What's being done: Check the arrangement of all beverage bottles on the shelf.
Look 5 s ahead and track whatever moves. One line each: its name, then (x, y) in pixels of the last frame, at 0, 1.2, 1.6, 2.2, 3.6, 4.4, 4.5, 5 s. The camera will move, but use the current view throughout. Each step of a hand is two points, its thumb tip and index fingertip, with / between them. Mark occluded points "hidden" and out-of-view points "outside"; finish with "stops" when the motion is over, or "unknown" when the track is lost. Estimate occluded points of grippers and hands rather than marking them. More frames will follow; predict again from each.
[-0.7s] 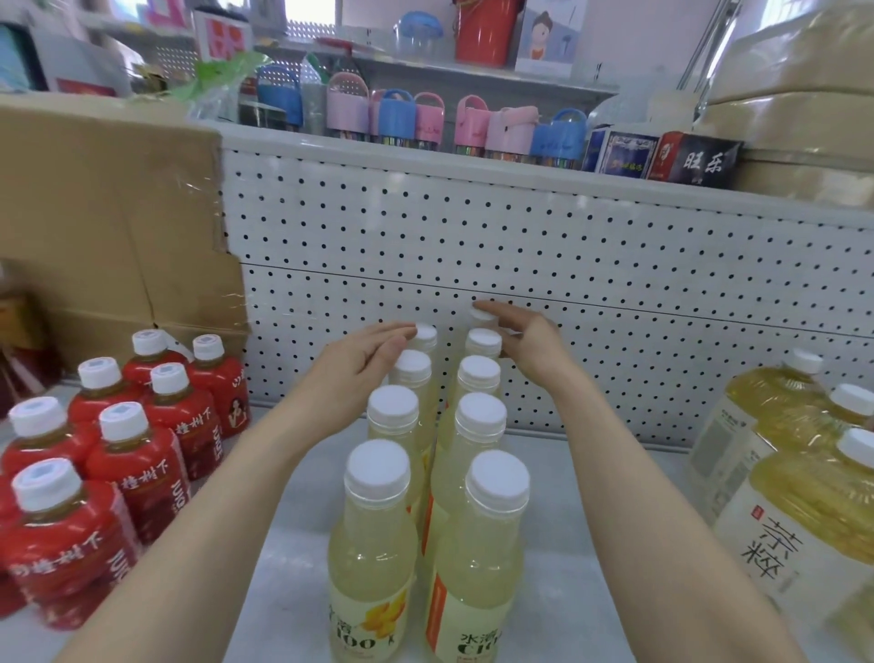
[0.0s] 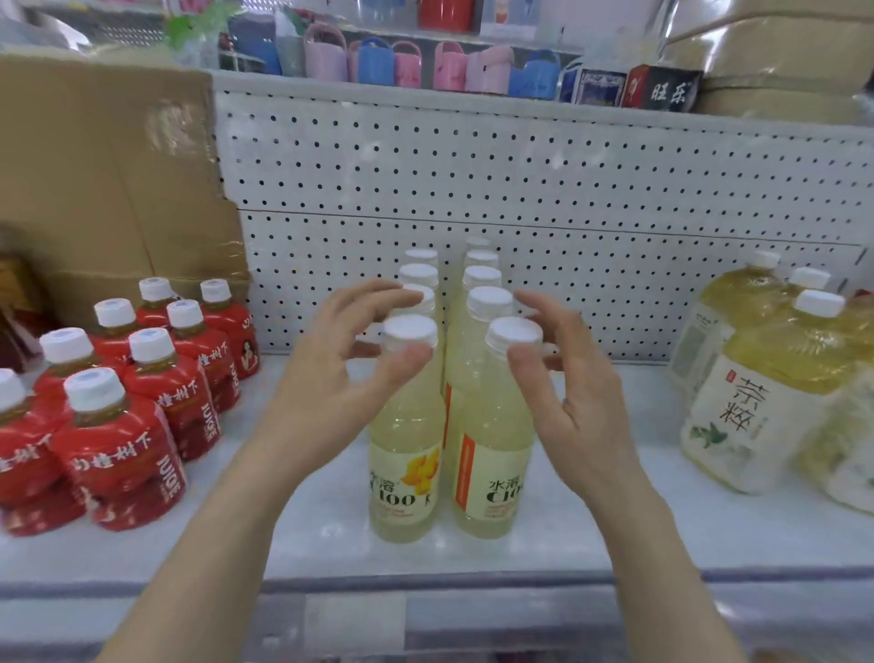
large yellow tea bottle with white label: (765, 396) (765, 396) (781, 401) (808, 424) (815, 431) stops
large yellow tea bottle with white label: (849, 444) (849, 444) outside outside outside stops
large yellow tea bottle with white label: (765, 314) (765, 314) (765, 314) (765, 314) (771, 332) (802, 323) stops
large yellow tea bottle with white label: hidden outside outside outside (872, 330) (864, 328) stops
large yellow tea bottle with white label: (718, 317) (718, 317) (718, 317) (718, 317) (718, 317) (702, 294) (702, 295) (727, 295)
large yellow tea bottle with white label: hidden outside outside outside outside (796, 296) (791, 296) (800, 299)
left hand: (427, 341)/(426, 298) (595, 339)/(579, 255) outside/(760, 311) outside/(811, 339) (815, 297)/(810, 293) (719, 272)/(715, 260) (713, 278)/(720, 266) (742, 289)/(700, 278)
right hand: (523, 341)/(515, 298) (804, 353)/(832, 303) outside outside outside/(873, 279) (790, 268)/(783, 273) (782, 271)/(773, 275) outside

